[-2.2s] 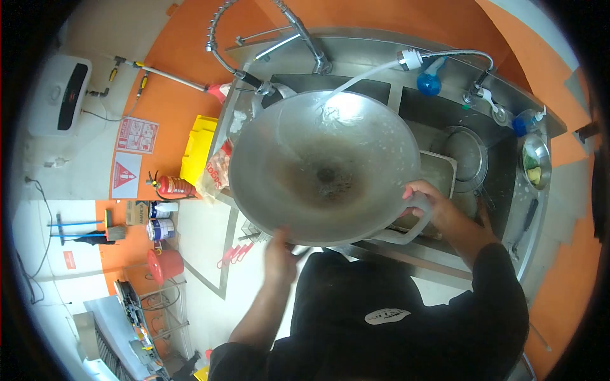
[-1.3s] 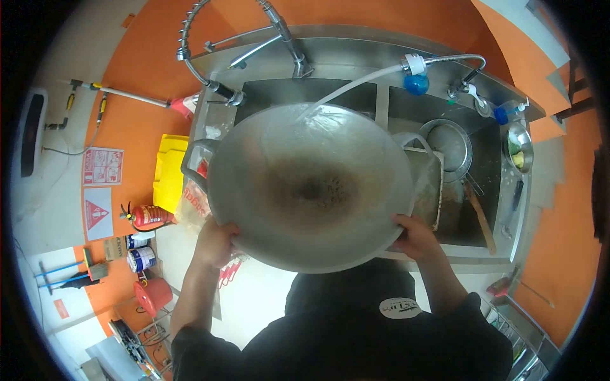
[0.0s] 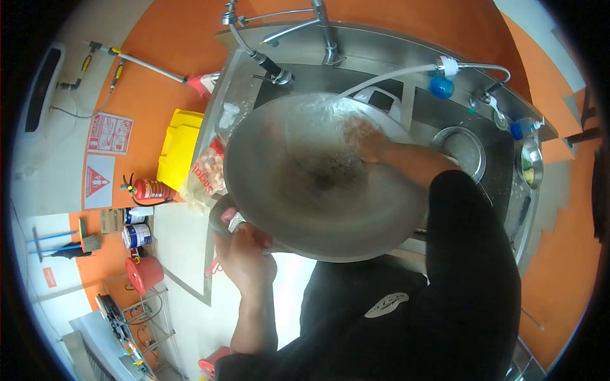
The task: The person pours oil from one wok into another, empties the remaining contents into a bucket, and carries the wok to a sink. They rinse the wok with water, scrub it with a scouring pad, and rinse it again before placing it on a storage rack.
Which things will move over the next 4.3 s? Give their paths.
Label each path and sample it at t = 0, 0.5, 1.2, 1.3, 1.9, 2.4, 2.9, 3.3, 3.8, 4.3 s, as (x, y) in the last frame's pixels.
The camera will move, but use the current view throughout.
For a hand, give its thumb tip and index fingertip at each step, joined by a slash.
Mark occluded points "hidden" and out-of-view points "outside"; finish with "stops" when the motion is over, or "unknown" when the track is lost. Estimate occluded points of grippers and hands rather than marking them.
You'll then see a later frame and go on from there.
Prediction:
large metal wok: (326, 178) (310, 181) (302, 175) (297, 173) (357, 176) (357, 166) (356, 169) (353, 165) (344, 171) (363, 172)
left hand: (243, 227)/(235, 206) (242, 227)/(233, 214) (239, 159)/(231, 131) (253, 156)/(220, 124) (233, 220)/(230, 214) (262, 165)/(254, 163) (308, 105)/(296, 112) (322, 97)/(311, 103) (305, 114)/(301, 93) (291, 126)/(290, 120)
right hand: (348, 149)/(340, 134) (339, 161)/(330, 150) (372, 190)/(366, 189) (360, 189)/(354, 188) (424, 182)/(418, 169) (412, 215)/(416, 201) (390, 224)/(401, 222) (447, 138)/(447, 138) (419, 245)/(428, 225) (416, 249)/(413, 236)

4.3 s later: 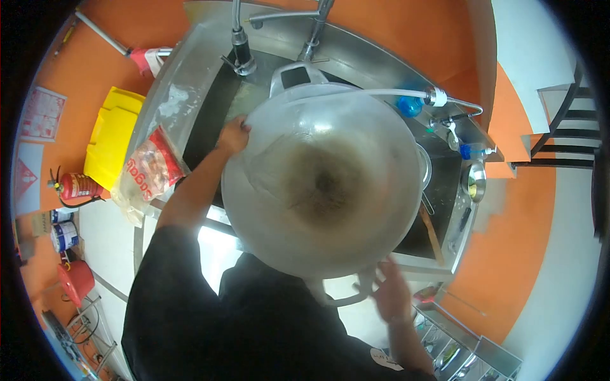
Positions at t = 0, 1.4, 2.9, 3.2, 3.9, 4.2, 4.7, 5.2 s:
large metal wok: (322, 181) (324, 180) (262, 251) (377, 276) (432, 338) outside outside hidden
left hand: (248, 124)/(247, 116) (275, 109)/(268, 98) (141, 329)/(125, 301) (69, 316)/(60, 273) unknown
right hand: (398, 268)/(386, 252) (347, 262)/(353, 247) (283, 180)/(278, 176) (336, 147)/(336, 140) (461, 115)/(457, 111) (399, 183)/(398, 175) (236, 295)/(228, 299) (215, 291)/(205, 291)

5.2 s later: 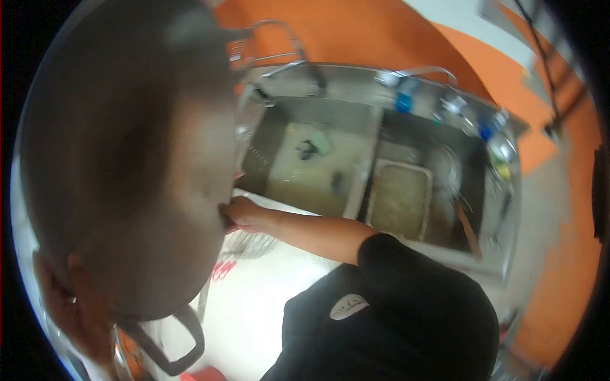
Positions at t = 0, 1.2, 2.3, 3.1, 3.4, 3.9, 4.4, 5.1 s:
large metal wok: (132, 157) (473, 354) outside outside outside stops
left hand: (66, 250)/(53, 228) (300, 311)/(305, 311) (429, 334)/(425, 331) (453, 371)/(451, 366) outside outside outside outside
right hand: (217, 202)/(214, 208) outside outside outside outside outside outside (314, 377)/(308, 375)

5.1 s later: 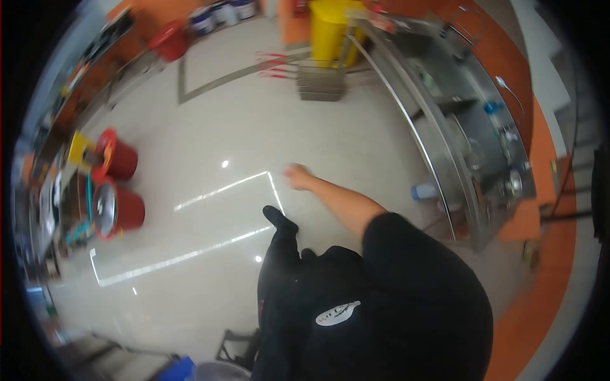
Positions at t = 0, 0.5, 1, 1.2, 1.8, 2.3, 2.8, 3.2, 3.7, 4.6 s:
left hand: (264, 338)/(265, 341) (197, 195)/(195, 195) (205, 225)/(207, 232) (210, 206)/(216, 216) (162, 101)/(164, 106) (167, 102)/(169, 108) (152, 99)/(153, 103) (119, 103)/(119, 110) (109, 93)/(111, 97) (147, 99)/(153, 100)
right hand: (288, 179)/(283, 173) (196, 65)/(189, 65) (348, 105)/(353, 107) (288, 53)/(292, 55) (265, 40)/(266, 41) (208, 30)/(209, 30) (166, 36)/(165, 39) (153, 42)/(155, 42) (101, 89)/(100, 92) (97, 142)/(98, 145)

